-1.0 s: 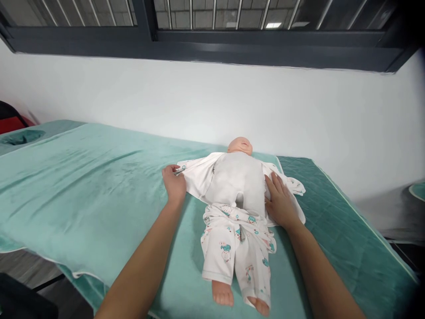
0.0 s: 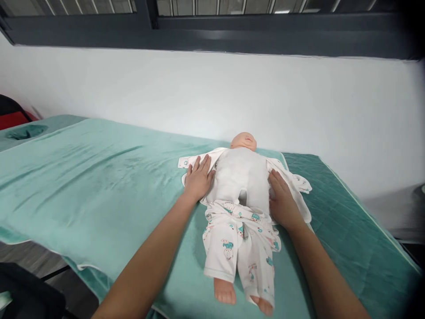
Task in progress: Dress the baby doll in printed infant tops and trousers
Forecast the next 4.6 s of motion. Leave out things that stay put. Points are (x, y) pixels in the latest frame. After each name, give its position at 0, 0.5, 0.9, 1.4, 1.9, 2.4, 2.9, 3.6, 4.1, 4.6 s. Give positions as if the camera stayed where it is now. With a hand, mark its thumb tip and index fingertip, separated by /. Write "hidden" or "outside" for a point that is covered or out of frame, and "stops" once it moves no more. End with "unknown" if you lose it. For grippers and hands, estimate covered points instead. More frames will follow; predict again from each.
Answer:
white printed infant trousers: (239, 237) (239, 237) (239, 241) (239, 242) (239, 243) (238, 231) (239, 222) (240, 223) (239, 222) (235, 217)
left hand: (213, 172)/(213, 158) (207, 172)/(208, 170) (224, 212)/(224, 206) (221, 218)/(222, 211) (223, 215)/(218, 210) (219, 180)/(214, 182) (219, 179)/(214, 181) (219, 191)/(219, 186) (217, 177)/(215, 178) (222, 165)/(220, 165)
right hand: (268, 193)/(267, 173) (270, 211)/(271, 219) (265, 229)/(269, 227) (262, 230)/(271, 227) (265, 230)/(271, 230) (268, 210)/(271, 213) (267, 174)/(269, 179) (269, 178)/(269, 187) (269, 183)/(270, 188) (269, 183)/(269, 188)

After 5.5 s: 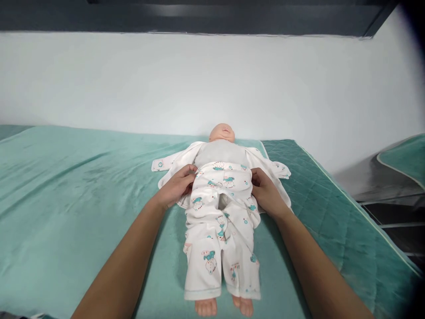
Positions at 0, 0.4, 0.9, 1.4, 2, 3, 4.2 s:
left hand: (200, 177)/(198, 175) (193, 176)/(192, 172) (198, 173)/(200, 170) (203, 175)/(203, 167) (200, 174)/(204, 168) (202, 163)/(204, 166) (208, 149)/(204, 153)
right hand: (245, 185)/(246, 178) (247, 182)/(249, 178) (241, 186)/(242, 174) (244, 181)/(247, 173) (247, 177)/(242, 173) (242, 174)/(244, 171) (235, 153)/(240, 161)

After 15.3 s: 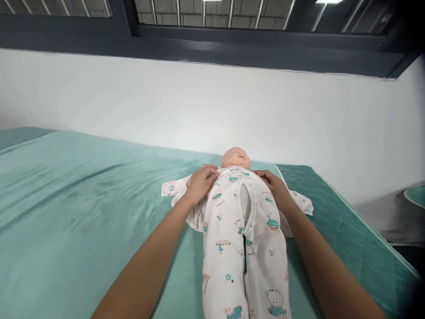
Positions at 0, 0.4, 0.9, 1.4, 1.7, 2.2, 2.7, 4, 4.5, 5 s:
left hand: (218, 174)/(219, 179) (219, 175)/(218, 179) (219, 170)/(221, 169) (220, 171)/(227, 167) (219, 171)/(229, 166) (219, 171)/(229, 167) (219, 171)/(227, 167) (220, 170)/(226, 169) (232, 166)/(225, 170) (224, 167)/(227, 167)
right hand: (256, 178)/(256, 179) (256, 180)/(256, 183) (256, 174)/(258, 178) (259, 175)/(253, 175) (259, 175)/(252, 175) (259, 176)/(252, 175) (259, 175)/(252, 176) (257, 174)/(253, 175) (249, 169)/(255, 177) (256, 172)/(252, 175)

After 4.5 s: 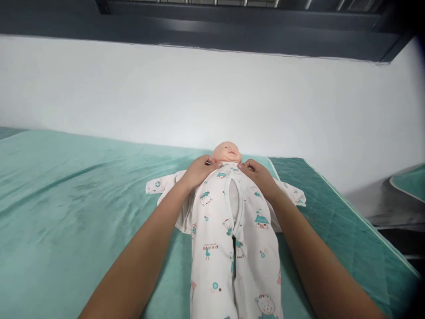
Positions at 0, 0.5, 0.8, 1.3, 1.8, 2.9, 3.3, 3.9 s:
white printed infant trousers: (234, 237) (235, 239) (236, 246) (236, 260) (238, 278) (238, 295) (236, 260) (241, 279)
left hand: (222, 162)/(215, 167) (214, 163)/(217, 163) (203, 179)/(210, 175) outside outside outside outside outside
right hand: (240, 165)/(247, 173) (247, 167)/(244, 170) (264, 183)/(254, 178) outside outside outside outside outside

